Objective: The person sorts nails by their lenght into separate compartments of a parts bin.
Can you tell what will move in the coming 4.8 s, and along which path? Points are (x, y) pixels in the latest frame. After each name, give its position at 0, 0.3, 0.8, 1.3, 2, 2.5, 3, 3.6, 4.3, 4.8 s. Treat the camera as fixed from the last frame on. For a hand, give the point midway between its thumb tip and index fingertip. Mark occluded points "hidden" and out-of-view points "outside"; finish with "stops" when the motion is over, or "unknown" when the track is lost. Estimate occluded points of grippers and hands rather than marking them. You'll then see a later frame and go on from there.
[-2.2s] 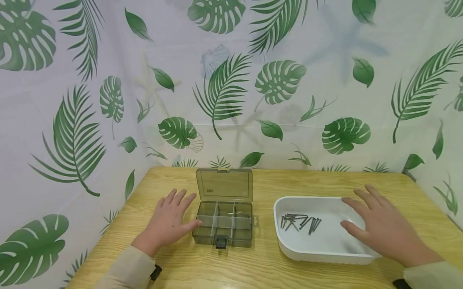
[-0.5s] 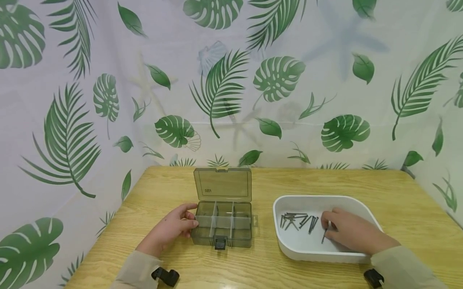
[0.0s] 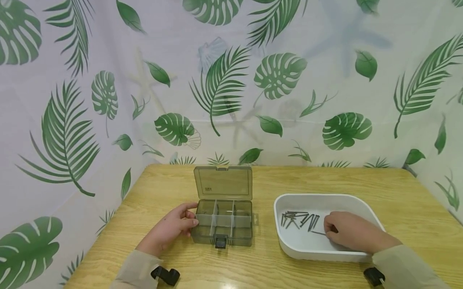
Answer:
long steel nail: (318, 233) (320, 229) (293, 218) (260, 218) hidden hidden hidden hidden hidden hidden
long steel nail: (315, 222) (315, 222) (315, 222) (315, 222) (315, 222) (315, 222) (315, 222) (315, 222) (324, 231) (324, 236)
right hand: (326, 226) (327, 224) (304, 217) (275, 216) (255, 216) (269, 212) (293, 212) (318, 218) (323, 223) (321, 226)

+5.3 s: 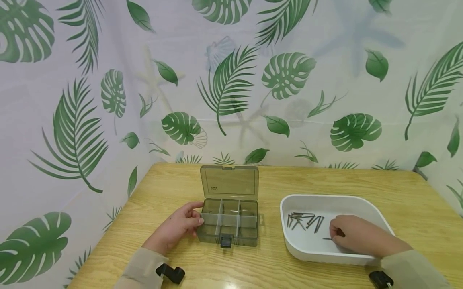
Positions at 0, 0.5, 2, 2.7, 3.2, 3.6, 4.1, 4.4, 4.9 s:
long steel nail: (328, 238) (313, 220) (247, 233) stops
long steel nail: (319, 225) (319, 225) (319, 225) (319, 225) (319, 225) (323, 227) (322, 238) (320, 231) (296, 220)
right hand: (332, 230) (320, 220) (261, 216) (298, 213) (320, 219) (326, 223) (331, 230) (327, 227) (303, 217)

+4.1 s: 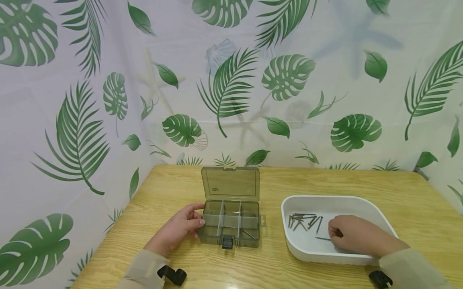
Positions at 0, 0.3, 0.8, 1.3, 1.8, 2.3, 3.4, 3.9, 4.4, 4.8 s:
white plastic tray: (341, 230) (341, 230) (341, 230) (341, 230) (341, 230) (341, 230) (351, 228) stops
long steel nail: (323, 238) (322, 232) (297, 220) (274, 222) (250, 220) (247, 236) hidden hidden hidden hidden
long steel nail: (319, 225) (319, 225) (319, 225) (319, 225) (319, 225) (319, 225) (319, 225) (339, 231) (335, 233) (326, 223)
right hand: (333, 231) (328, 228) (304, 218) (282, 217) (262, 216) (265, 216) (319, 216) (338, 224) (341, 227) (329, 220)

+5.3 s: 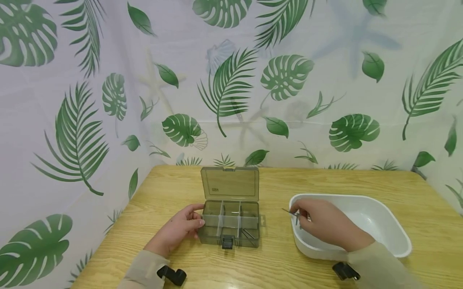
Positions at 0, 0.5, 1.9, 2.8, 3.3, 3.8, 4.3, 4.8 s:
long steel nail: (289, 213) (257, 208) hidden hidden hidden hidden hidden hidden
short steel nail: (318, 219) (318, 219) (318, 219) (318, 219) (327, 235) (325, 229) (310, 217) (286, 212)
right hand: (296, 209) (267, 205) (295, 208) (321, 221) (327, 225) (329, 224) (312, 213) (290, 209)

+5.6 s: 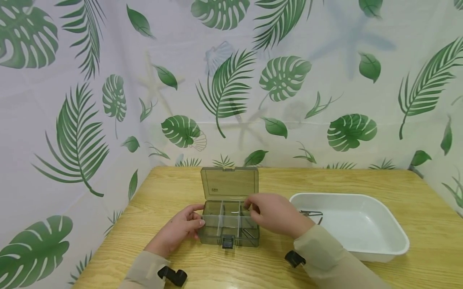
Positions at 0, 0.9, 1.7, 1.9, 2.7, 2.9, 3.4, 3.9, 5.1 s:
long steel nail: (314, 214) (314, 214) (314, 214) (314, 214) (314, 214) (317, 218) (325, 224) (324, 217) (257, 204)
short steel nail: (320, 221) (320, 221) (320, 221) (320, 221) (320, 221) (318, 220) (330, 233) (335, 237) (335, 237)
right hand: (254, 205) (259, 200) (313, 213) (319, 215) (321, 216) (326, 219) (333, 220) (329, 216) (269, 202)

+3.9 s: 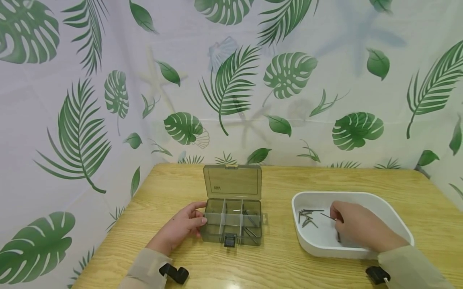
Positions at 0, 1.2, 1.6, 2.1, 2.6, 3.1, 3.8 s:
long steel nail: (328, 217) (260, 203) (251, 220) stops
right hand: (333, 216) (272, 201) (262, 202) (278, 202) (301, 201) (320, 212) (325, 214)

